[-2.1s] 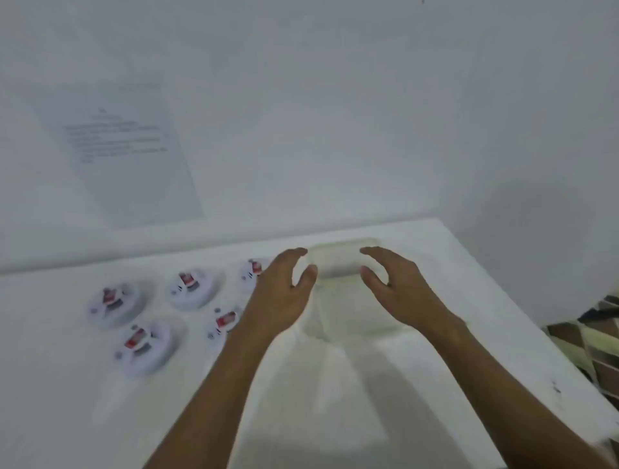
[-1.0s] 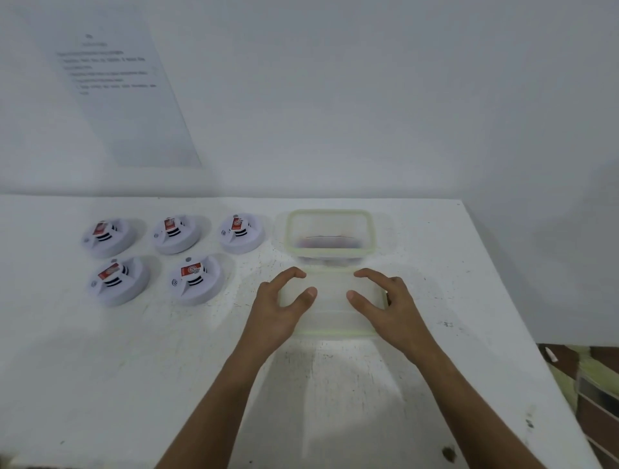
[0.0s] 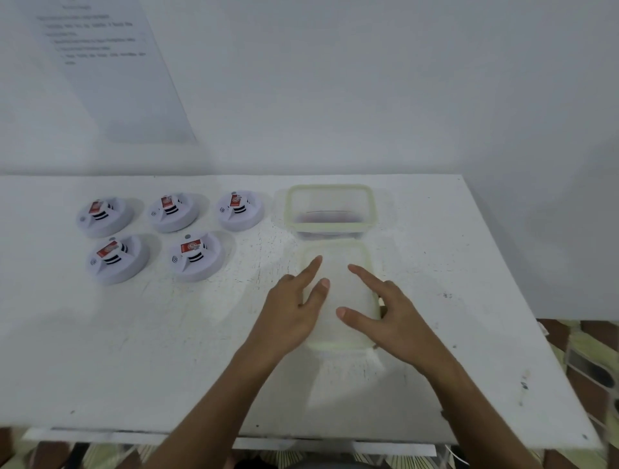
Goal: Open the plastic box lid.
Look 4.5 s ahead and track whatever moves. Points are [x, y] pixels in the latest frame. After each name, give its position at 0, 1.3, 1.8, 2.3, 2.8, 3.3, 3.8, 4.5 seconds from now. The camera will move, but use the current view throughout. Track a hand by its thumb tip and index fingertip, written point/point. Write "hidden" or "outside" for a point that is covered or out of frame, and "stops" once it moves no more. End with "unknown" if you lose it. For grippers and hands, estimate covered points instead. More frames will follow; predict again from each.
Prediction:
translucent green-rimmed lid: [339, 295] [339, 302] [332, 263] [346, 267] [341, 349] [337, 342] stops
clear plastic box: [339, 305] [337, 312] [333, 274] [334, 266] stops
left hand: [324, 278]/[321, 251] [316, 270]/[314, 247] [305, 253]/[290, 239] [322, 265]/[297, 235] [319, 358]/[291, 322] [304, 312]/[287, 284] [308, 193]/[297, 179] [316, 185]/[304, 176]
right hand: [338, 307]/[350, 261] [330, 284]/[326, 259] [365, 255]/[375, 232] [379, 257]/[392, 230] [373, 354]/[383, 314] [366, 326]/[381, 285] [352, 198]/[363, 176] [340, 191]/[350, 179]

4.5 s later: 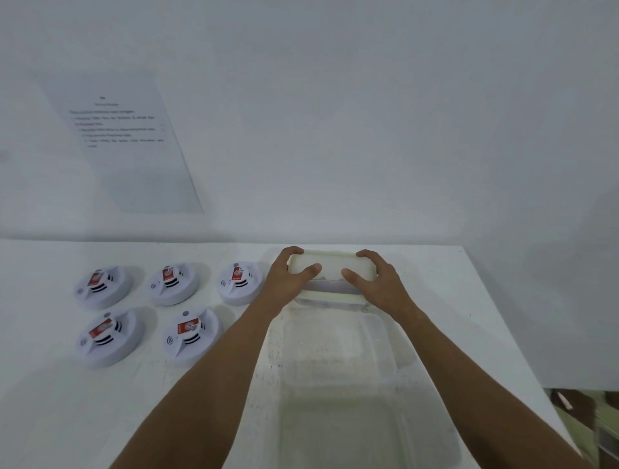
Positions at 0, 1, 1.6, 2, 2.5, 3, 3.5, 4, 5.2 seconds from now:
translucent green-rimmed lid: [332, 271] [332, 264] [331, 264] [330, 270] [332, 268] [330, 270] [350, 411] [346, 450] [341, 446]
clear plastic box: [337, 345] [337, 345] [337, 345] [337, 345] [337, 345] [337, 345] [337, 345] [337, 345] [335, 331]
left hand: [319, 263]/[307, 252] [317, 254]/[322, 246] [327, 253]/[316, 252] [327, 242]/[316, 245] [318, 249]/[293, 253] [318, 261]/[302, 251] [329, 419]/[303, 361] [321, 455]/[298, 409] [331, 353]/[283, 317]
right hand: [343, 270]/[353, 255] [333, 265]/[341, 244] [333, 253]/[338, 246] [329, 256]/[329, 246] [348, 267]/[365, 246] [350, 263]/[360, 246] [385, 410]/[395, 353] [376, 449]/[386, 397] [366, 352]/[385, 317]

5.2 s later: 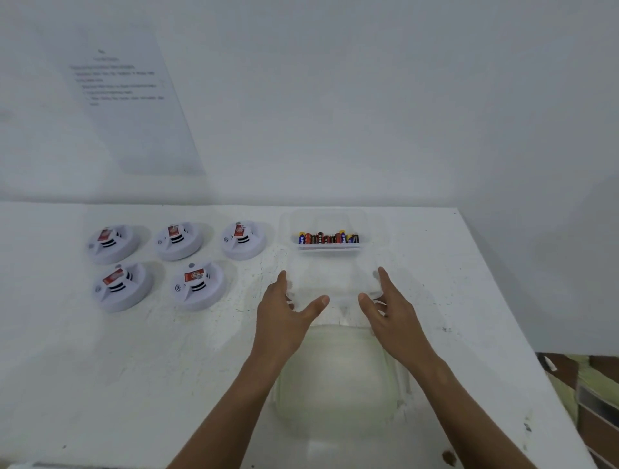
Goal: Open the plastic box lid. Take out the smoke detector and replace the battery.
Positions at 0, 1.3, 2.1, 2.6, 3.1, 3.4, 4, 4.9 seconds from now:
clear plastic box: [332, 280] [315, 273] stops
white round smoke detector: [198, 284] [198, 284] [204, 283] [183, 278] [182, 275] [190, 276] [193, 283] [242, 292]
white detector back plate: hidden hidden hidden [142, 272] [142, 268] [154, 269] [158, 275] [150, 289]
left hand: [327, 294]/[283, 266] [191, 275]/[178, 261] [185, 305]/[187, 271] [154, 292]/[169, 250] [155, 290]/[164, 250] [173, 290]/[172, 254] [159, 301]/[173, 268] [194, 300]/[202, 275]
right hand: [359, 295]/[378, 267] [216, 282]/[231, 248] [192, 316]/[201, 254] [172, 316]/[183, 252] [169, 315]/[185, 246] [178, 310]/[192, 248] [191, 311]/[189, 254] [223, 334]/[236, 262]

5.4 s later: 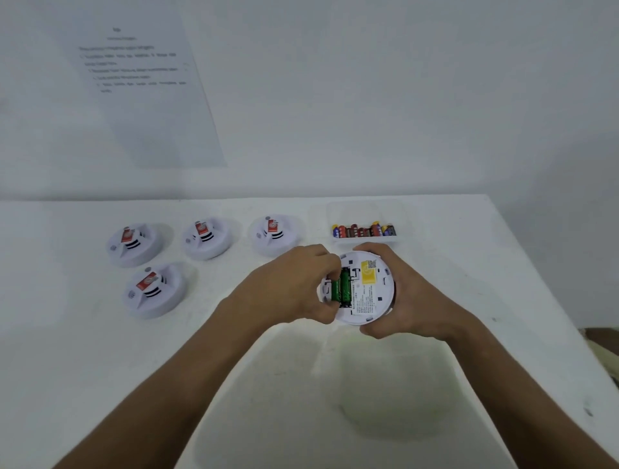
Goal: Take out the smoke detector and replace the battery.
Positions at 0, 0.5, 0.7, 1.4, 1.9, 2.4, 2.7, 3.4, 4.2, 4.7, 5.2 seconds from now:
white round smoke detector: [362, 287] [395, 270] [396, 268] [409, 263] [412, 264] [406, 262] [405, 263] [404, 262] [421, 263] [425, 259] [446, 262]
white detector back plate: [325, 290] [235, 310] stops
green battery: [336, 288] [375, 265] [373, 263] [344, 268] [343, 279] hidden hidden hidden [343, 280] stops
green battery: [346, 287] [397, 264] [396, 259] [408, 251] [410, 251] [401, 250] [407, 247] [406, 235] [361, 268] [378, 255] [378, 255]
left hand: [338, 304]/[333, 281] [369, 282]/[377, 270] [378, 277]/[371, 261] [346, 252]/[346, 252] [337, 261]/[344, 259] [384, 265]/[394, 243] [392, 270]/[395, 243] [391, 237]/[382, 224] [356, 269]/[346, 225] [353, 212]/[346, 183] [383, 234]/[381, 195]
right hand: [362, 328]/[351, 257] [394, 311]/[388, 240] [391, 307]/[391, 240] [403, 303]/[407, 239] [404, 302]/[412, 241] [402, 303]/[399, 230] [400, 302]/[398, 232] [398, 298]/[401, 237] [415, 300]/[421, 239] [417, 296]/[425, 235] [435, 298]/[445, 239]

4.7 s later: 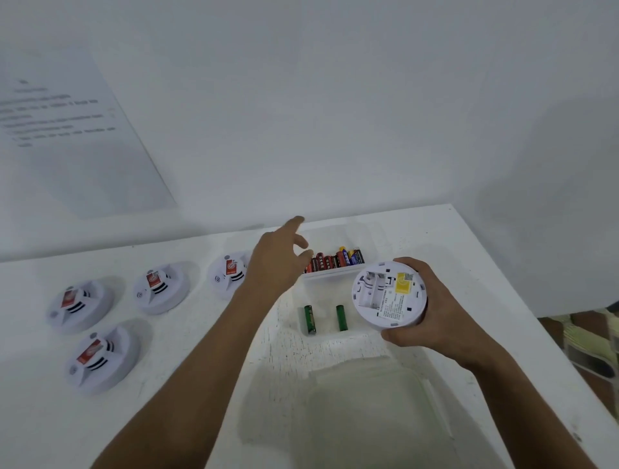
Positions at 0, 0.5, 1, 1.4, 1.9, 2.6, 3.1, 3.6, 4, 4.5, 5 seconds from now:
white round smoke detector: [389, 295] [410, 295] [400, 290] [390, 292] [387, 295] [381, 295] [406, 299] [404, 309] [402, 313] [402, 307] [377, 301]
red battery: hidden hidden [349, 241] [376, 274] [376, 287] [368, 292] [395, 294] [393, 305] [391, 308] [391, 303] [364, 297]
blue and yellow battery: hidden hidden hidden hidden hidden hidden [347, 254] [345, 253] [345, 254] [342, 244] [340, 270]
left hand: [311, 247]/[302, 216] [349, 262]/[343, 220] [351, 226]/[339, 186] [381, 263]/[377, 236] [375, 340]/[374, 247] [371, 337]/[366, 253] [348, 256]/[347, 227] [351, 263]/[348, 235] [347, 264]/[355, 231] [339, 253]/[341, 228] [348, 271]/[350, 249]
right hand: [384, 338]/[386, 268] [404, 338]/[408, 269] [394, 331]/[398, 262] [381, 332]/[384, 262] [386, 338]/[381, 267] [381, 336]/[371, 267] [406, 342]/[399, 273] [404, 351]/[398, 283] [400, 353]/[396, 285] [402, 349]/[395, 280] [379, 348]/[368, 270]

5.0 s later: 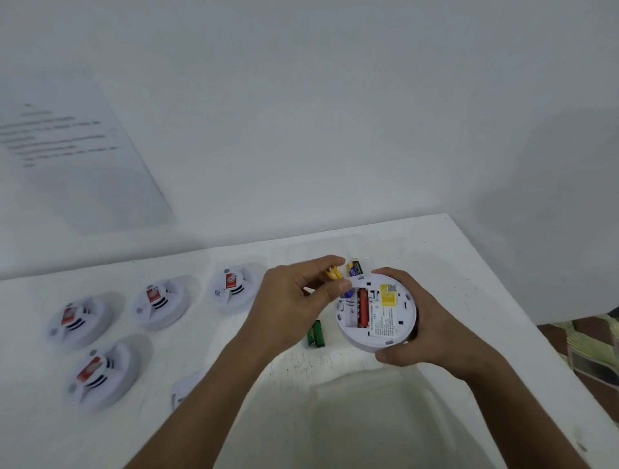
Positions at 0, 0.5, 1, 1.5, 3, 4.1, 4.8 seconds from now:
white round smoke detector: [376, 311] [343, 326] [276, 355] [271, 372] [169, 401] [172, 381] [166, 384]
white detector back plate: [185, 390] [185, 390] [189, 393] [194, 397] [163, 399] [172, 378] hidden
red battery: [364, 308] [328, 320] [263, 354] [258, 371] hidden hidden hidden
blue and yellow battery: [339, 281] [315, 320] [246, 356] [243, 376] hidden hidden hidden
left hand: [347, 283]/[349, 261] [323, 342]/[327, 321] [261, 368]/[232, 312] [201, 409]/[182, 358] [147, 443]/[161, 378] [135, 408]/[155, 330] [137, 431]/[153, 344]
right hand: [380, 358]/[367, 281] [348, 374]/[330, 293] [292, 407]/[262, 326] [283, 429]/[257, 338] [179, 445]/[173, 356] [185, 424]/[178, 338] [164, 436]/[176, 335]

